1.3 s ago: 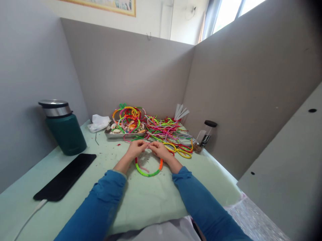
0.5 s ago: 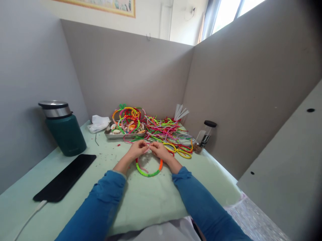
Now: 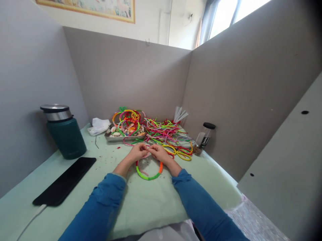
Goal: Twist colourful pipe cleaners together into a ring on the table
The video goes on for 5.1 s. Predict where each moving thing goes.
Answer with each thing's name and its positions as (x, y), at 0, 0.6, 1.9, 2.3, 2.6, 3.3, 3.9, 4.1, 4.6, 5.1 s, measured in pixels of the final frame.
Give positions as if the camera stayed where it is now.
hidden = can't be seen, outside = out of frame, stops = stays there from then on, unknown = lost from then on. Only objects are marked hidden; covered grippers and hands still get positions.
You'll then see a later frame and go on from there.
light pink pipe cleaner: (142, 168) (142, 170) (151, 162) (147, 160) (146, 158) (147, 149) (145, 147) stops

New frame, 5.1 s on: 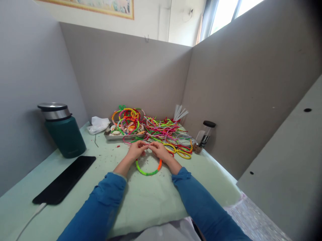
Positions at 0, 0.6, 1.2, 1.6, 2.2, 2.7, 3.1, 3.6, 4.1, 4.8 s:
light pink pipe cleaner: (145, 144) (145, 141) (145, 137) (146, 139) (144, 137) (141, 137) (141, 135) (138, 138) stops

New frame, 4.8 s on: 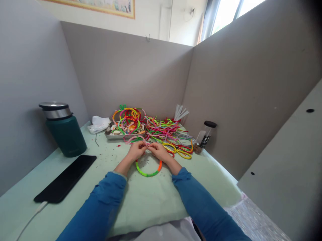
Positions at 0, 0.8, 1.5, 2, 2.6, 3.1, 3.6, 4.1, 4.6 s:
light pink pipe cleaner: (139, 137) (138, 137) (138, 137) (136, 137) (136, 140) (138, 137) (140, 138) (142, 156) (146, 157)

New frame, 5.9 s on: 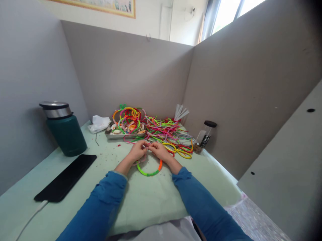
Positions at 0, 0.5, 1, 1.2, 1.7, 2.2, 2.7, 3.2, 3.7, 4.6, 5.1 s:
light pink pipe cleaner: (146, 157) (146, 149) (146, 147) (147, 146) (147, 145) (147, 145) (147, 147) (147, 146) (147, 145) stops

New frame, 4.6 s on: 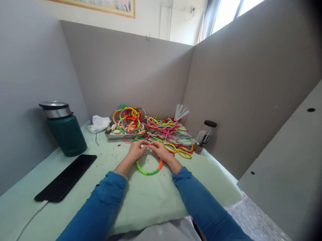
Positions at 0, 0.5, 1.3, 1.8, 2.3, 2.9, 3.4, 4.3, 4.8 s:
light pink pipe cleaner: (144, 146) (145, 144) (142, 141) (140, 138) (140, 139) (138, 138) (138, 141) (137, 147) (137, 147)

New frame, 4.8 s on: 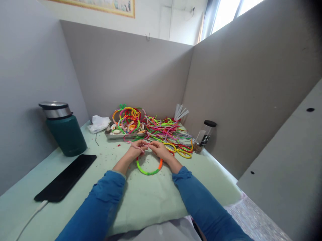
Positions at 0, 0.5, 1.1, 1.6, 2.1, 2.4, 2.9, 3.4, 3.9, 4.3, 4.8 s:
light pink pipe cleaner: (137, 147) (139, 148) (138, 145) (136, 143) (143, 144) (145, 143) (146, 144) stops

